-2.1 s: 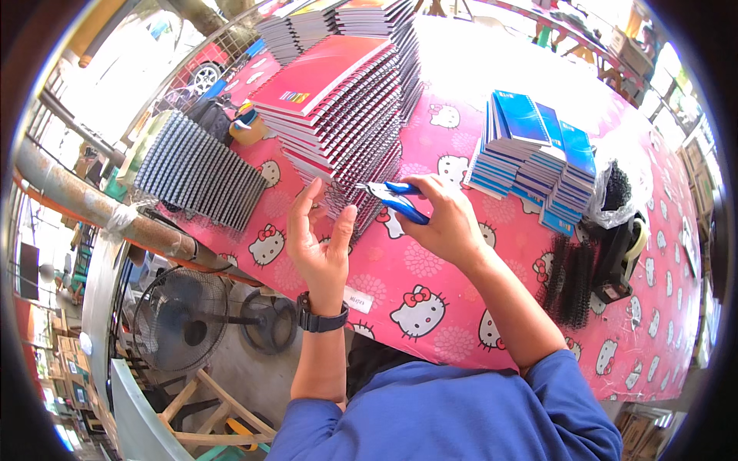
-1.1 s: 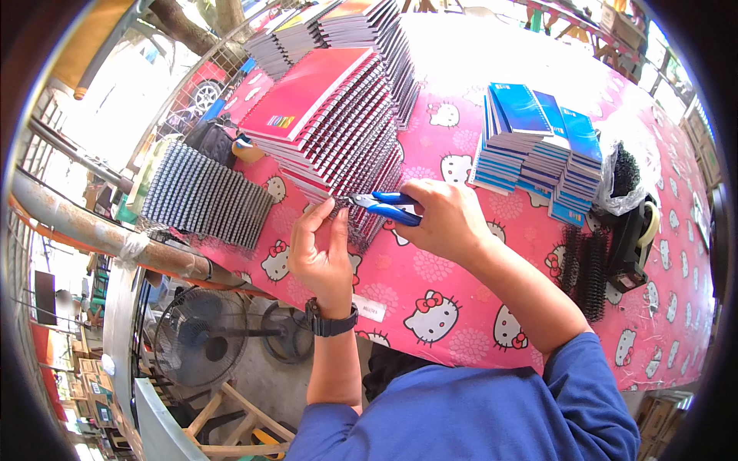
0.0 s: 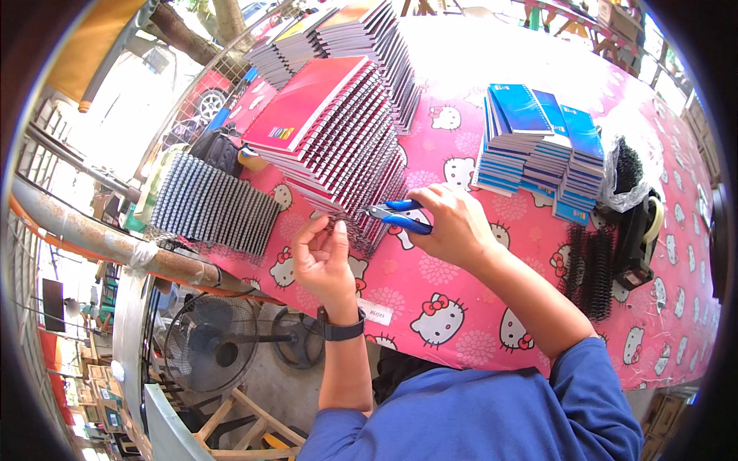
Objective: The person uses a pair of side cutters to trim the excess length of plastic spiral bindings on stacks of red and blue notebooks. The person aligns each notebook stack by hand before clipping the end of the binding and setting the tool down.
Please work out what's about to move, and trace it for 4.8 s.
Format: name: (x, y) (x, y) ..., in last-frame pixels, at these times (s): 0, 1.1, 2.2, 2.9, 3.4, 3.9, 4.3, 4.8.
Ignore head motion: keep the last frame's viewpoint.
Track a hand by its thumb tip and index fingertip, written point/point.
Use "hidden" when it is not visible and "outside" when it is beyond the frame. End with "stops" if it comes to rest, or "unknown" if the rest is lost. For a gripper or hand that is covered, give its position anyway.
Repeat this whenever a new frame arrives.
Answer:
blue-handled side cutters: (394, 213) (388, 226) (400, 233) (401, 236) (394, 237) (395, 240) (401, 240) (394, 242)
bunch of black spiral binding offcuts: hidden (338, 234) hidden (332, 240) (347, 240) (363, 240) (356, 238) (355, 238)
left hand: (338, 226)/(324, 218) (342, 227)/(338, 220) (336, 228)/(334, 222) (310, 236)/(323, 234) (342, 231)/(345, 234) (335, 228)/(342, 229) (324, 230)/(342, 230) (324, 229)/(343, 231)
right hand: (410, 230)/(416, 205) (406, 242)/(415, 220) (416, 248)/(421, 228) (417, 249)/(420, 224) (412, 251)/(415, 226) (411, 250)/(415, 229) (416, 250)/(419, 227) (411, 256)/(413, 231)

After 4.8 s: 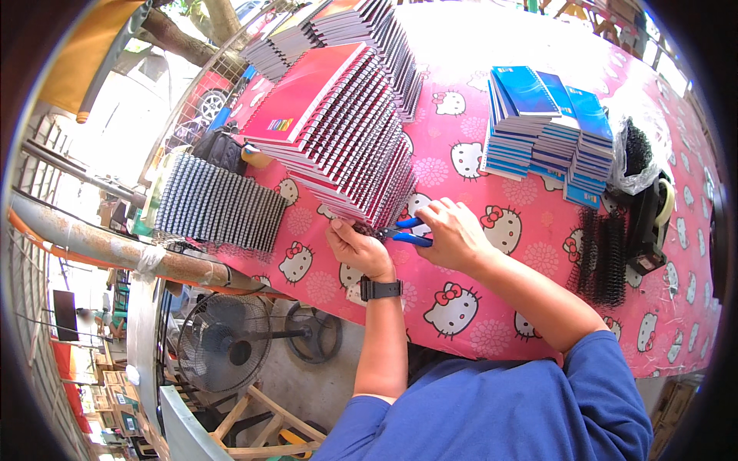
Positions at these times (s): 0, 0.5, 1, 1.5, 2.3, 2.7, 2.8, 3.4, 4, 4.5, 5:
blue-handled side cutters: (404, 232) (404, 233) (404, 233) (406, 232) (485, 175) (438, 174) (438, 173) (430, 176) (449, 196) (449, 198) (454, 203)
bunch of black spiral binding offcuts: (363, 229) (364, 229) (363, 229) (363, 228) (472, 215) hidden hidden hidden hidden hidden hidden
left hand: (332, 222)/(351, 223) (332, 222)/(352, 223) (332, 221)/(351, 221) (331, 221)/(348, 221) (464, 183)/(474, 183) (627, 85)/(627, 90) (627, 99)/(627, 98) (644, 143)/(645, 110) (256, 289)/(253, 278) (318, 312)/(329, 320) (328, 289)/(322, 285)
right hand: (422, 245)/(422, 220) (422, 251)/(425, 230) (424, 251)/(425, 229) (425, 245)/(426, 221) (469, 185)/(469, 179) (439, 203)/(430, 189) (445, 203)/(433, 184) (434, 210)/(429, 193) (447, 211)/(453, 196) (447, 215)/(451, 198) (449, 221)/(454, 196)

